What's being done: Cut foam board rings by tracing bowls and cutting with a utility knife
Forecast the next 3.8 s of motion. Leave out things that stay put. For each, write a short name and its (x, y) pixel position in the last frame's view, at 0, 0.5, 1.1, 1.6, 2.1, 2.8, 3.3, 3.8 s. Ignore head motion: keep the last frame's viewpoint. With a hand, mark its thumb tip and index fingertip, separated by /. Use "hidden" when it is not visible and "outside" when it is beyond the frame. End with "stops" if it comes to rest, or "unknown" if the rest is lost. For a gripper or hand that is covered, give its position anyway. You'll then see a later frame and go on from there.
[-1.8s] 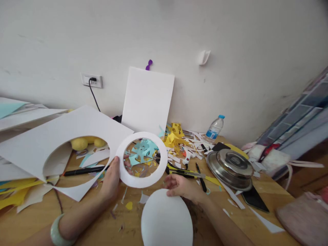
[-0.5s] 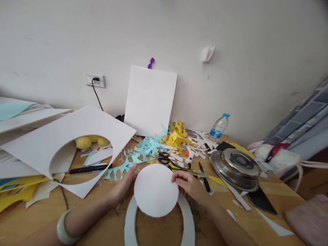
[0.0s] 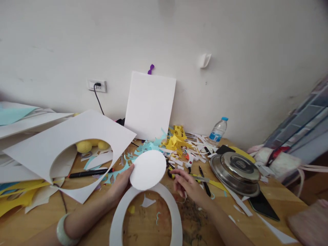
white foam disc: (148, 169) (133, 154) (135, 161) (135, 161) (135, 161) hidden hidden hidden
white foam board with round hole: (74, 143) (74, 143) (87, 143) (171, 159) (182, 178) (138, 197) stops
small steel dish: (240, 167) (240, 167) (240, 167) (240, 167) (240, 167) (240, 167) (240, 161) (239, 156)
left hand: (136, 166)/(140, 172) (132, 165)/(131, 166) (118, 172)/(122, 168) (152, 211)/(155, 212) (143, 203)/(143, 201) (141, 185)/(141, 181) (142, 184)/(141, 181) (144, 185)/(144, 181)
right hand: (175, 175)/(170, 176) (174, 177)/(168, 179) (175, 176)/(171, 182) unknown

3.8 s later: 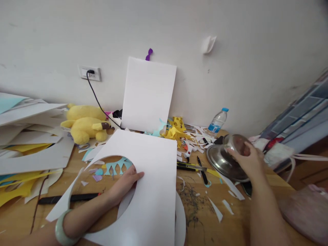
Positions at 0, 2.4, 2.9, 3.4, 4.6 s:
small steel dish: (237, 146) hidden (206, 138) stops
large steel bowl: (228, 163) (228, 163) (229, 164) (207, 149) (159, 156)
left hand: (142, 174)/(143, 170) (147, 178)/(148, 170) (147, 179)/(147, 172) (147, 179)/(145, 175) (144, 165)/(146, 173)

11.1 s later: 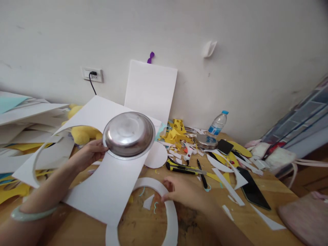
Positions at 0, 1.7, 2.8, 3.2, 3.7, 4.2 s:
white foam ring: (142, 217) (218, 158) stops
white foam board with round hole: (100, 157) (121, 193) stops
large steel bowl: (129, 135) (148, 203) (149, 200) stops
black pen: (202, 174) (202, 174) (173, 141) (158, 145) (199, 173) (195, 172)
left hand: (108, 147)/(108, 146) (127, 182)/(128, 186) (162, 224)/(171, 195) (159, 223)/(169, 195) (158, 217)/(170, 192) (157, 214)/(169, 191)
right hand: (163, 197)/(163, 188) (203, 168)/(204, 171) (168, 143)/(167, 147) (153, 149)/(152, 151) (186, 174)/(184, 173) (185, 173)/(183, 172)

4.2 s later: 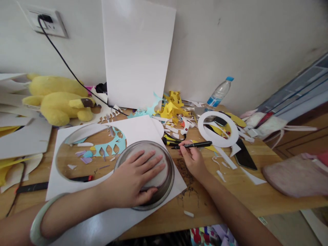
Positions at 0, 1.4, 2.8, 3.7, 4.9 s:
black pen: (193, 145) (191, 145) (190, 145) (191, 144) (135, 131)
right hand: (182, 147)/(179, 146) (180, 147)/(179, 147) (180, 147)/(179, 146) (180, 147)/(179, 146) (130, 135)/(131, 139)

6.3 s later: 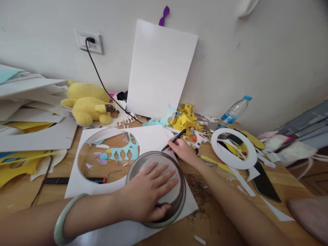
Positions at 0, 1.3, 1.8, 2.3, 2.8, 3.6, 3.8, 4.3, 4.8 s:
black pen: (174, 139) (200, 160) (205, 168) (208, 176) (213, 200) (208, 233) (205, 236) (194, 240) outside
right hand: (168, 143)/(168, 144) (191, 161)/(190, 163) (195, 168)/(194, 170) (197, 176)/(195, 178) (200, 195)/(197, 194) (194, 228)/(189, 228) (191, 231)/(185, 230) (181, 237)/(175, 237) (164, 241)/(158, 244)

